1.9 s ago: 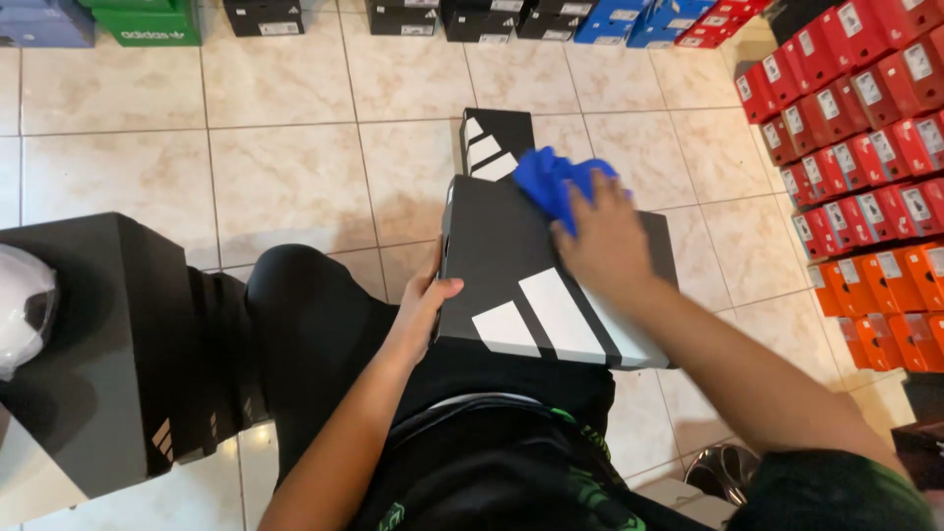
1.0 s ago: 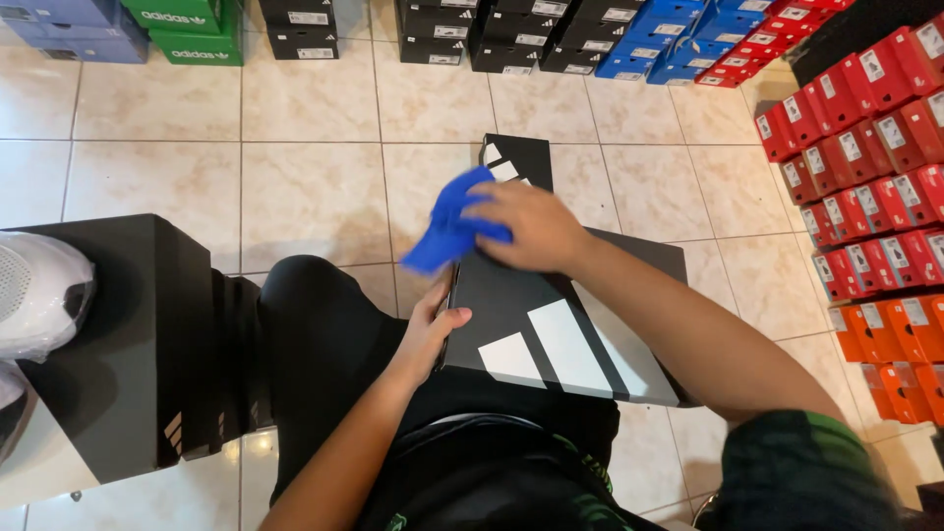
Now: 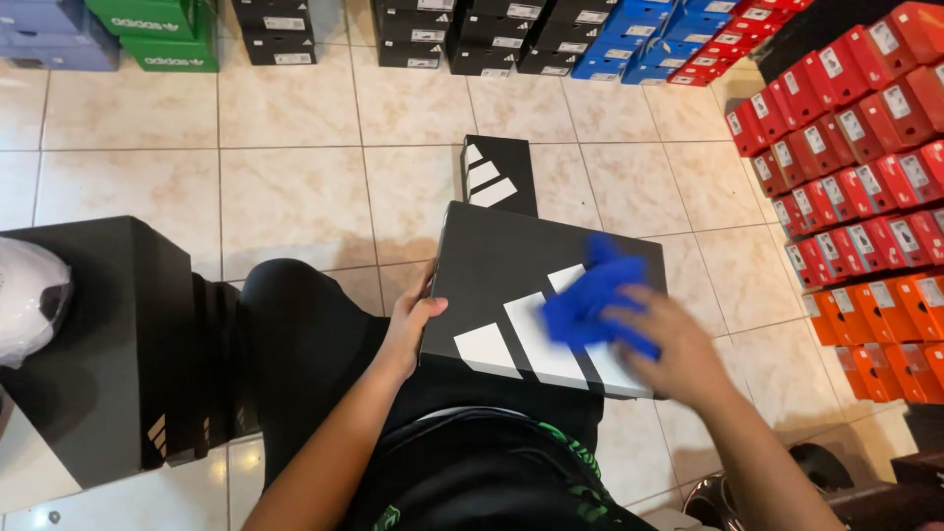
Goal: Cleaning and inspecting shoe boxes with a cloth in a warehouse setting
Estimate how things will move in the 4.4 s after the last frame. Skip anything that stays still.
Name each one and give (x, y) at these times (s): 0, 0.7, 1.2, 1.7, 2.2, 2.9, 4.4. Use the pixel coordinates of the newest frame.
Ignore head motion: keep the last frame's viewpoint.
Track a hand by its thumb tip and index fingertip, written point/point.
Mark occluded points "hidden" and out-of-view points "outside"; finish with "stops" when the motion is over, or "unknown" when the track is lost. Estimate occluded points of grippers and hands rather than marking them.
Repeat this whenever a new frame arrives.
black Adidas shoe box: (543, 295) (554, 297) (549, 296) (545, 303) (558, 299) (563, 298) (573, 249)
blue cleaning cloth: (597, 299) (683, 372) (590, 266) (626, 271) (513, 354) (691, 318) (631, 140)
left hand: (443, 301)/(440, 259) (434, 301)/(434, 260) (445, 300)/(438, 257) (452, 303)/(439, 260) (460, 306)/(447, 261) (471, 376)/(496, 257) (482, 72)/(464, 92)
right hand: (619, 351)/(606, 316) (690, 367)/(697, 354) (579, 323)/(578, 268) (618, 310)/(627, 272) (547, 397)/(525, 376) (703, 320)/(709, 298) (620, 194)/(619, 160)

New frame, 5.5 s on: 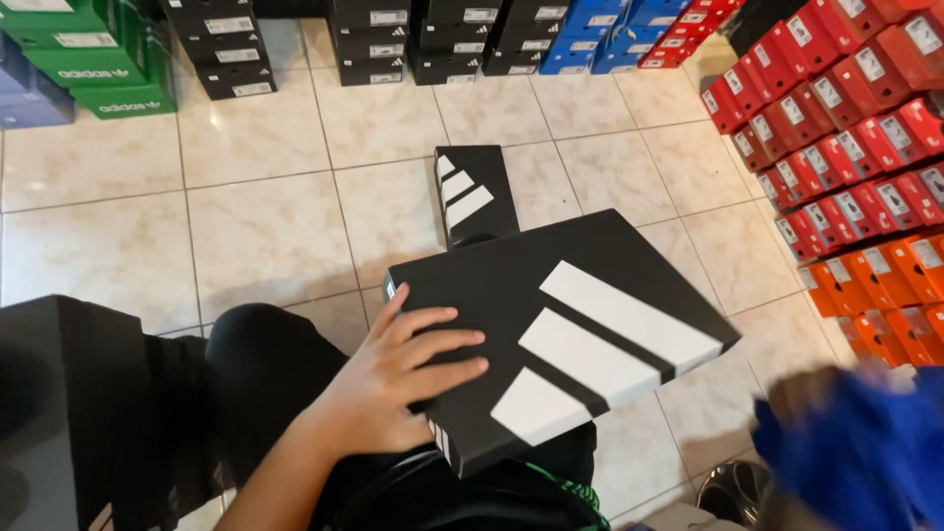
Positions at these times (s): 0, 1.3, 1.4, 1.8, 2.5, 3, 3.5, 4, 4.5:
black Adidas shoe box: (553, 332) (500, 318) (489, 313) (354, 222) (348, 148) (392, 4) outside outside outside
blue cleaning cloth: (855, 450) (644, 356) (632, 344) (480, 200) (480, 171) outside outside outside outside
left hand: (428, 413)/(479, 367) (381, 311)/(368, 274) (365, 301)/(355, 268) (248, 215)/(258, 207) (268, 233)/(243, 222) outside outside outside/(320, 17) outside
right hand: (894, 422)/(884, 409) (637, 352)/(632, 324) (624, 333)/(617, 312) (481, 194)/(477, 199) (478, 175)/(479, 171) outside outside/(446, 0) outside outside

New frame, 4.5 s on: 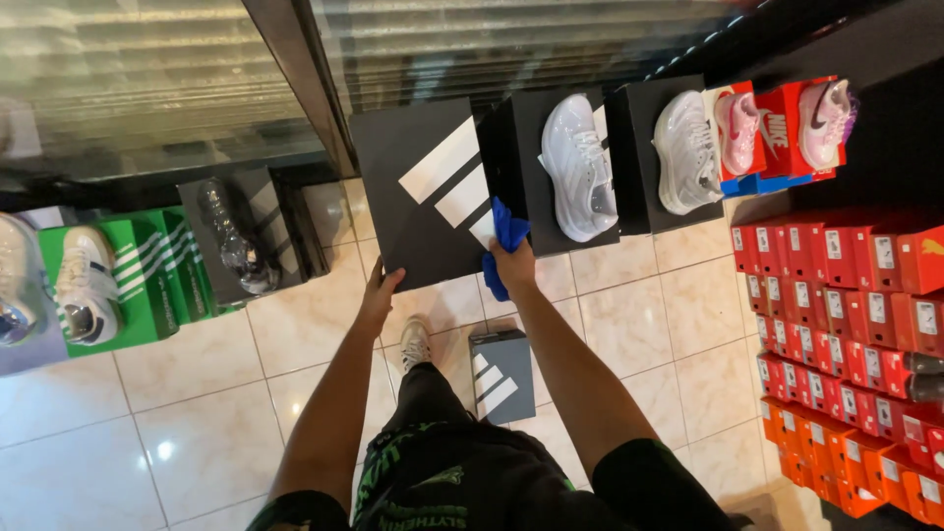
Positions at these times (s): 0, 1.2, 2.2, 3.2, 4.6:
black Adidas shoe box: (425, 192) hidden hidden (324, 56) hidden
blue cleaning cloth: (504, 243) (492, 385) (537, 419) (469, 353) (521, 216)
black Adidas shoe box: (503, 378) (503, 378) (486, 367) (369, 267) (398, 233)
left hand: (404, 265)/(382, 256) (431, 298)/(423, 290) (436, 329)/(446, 297) (290, 356)/(330, 337) (424, 277)/(404, 293)
right hand: (490, 241)/(504, 238) (494, 375)/(499, 380) (554, 403)/(528, 403) (468, 349)/(457, 337) (514, 224)/(514, 203)

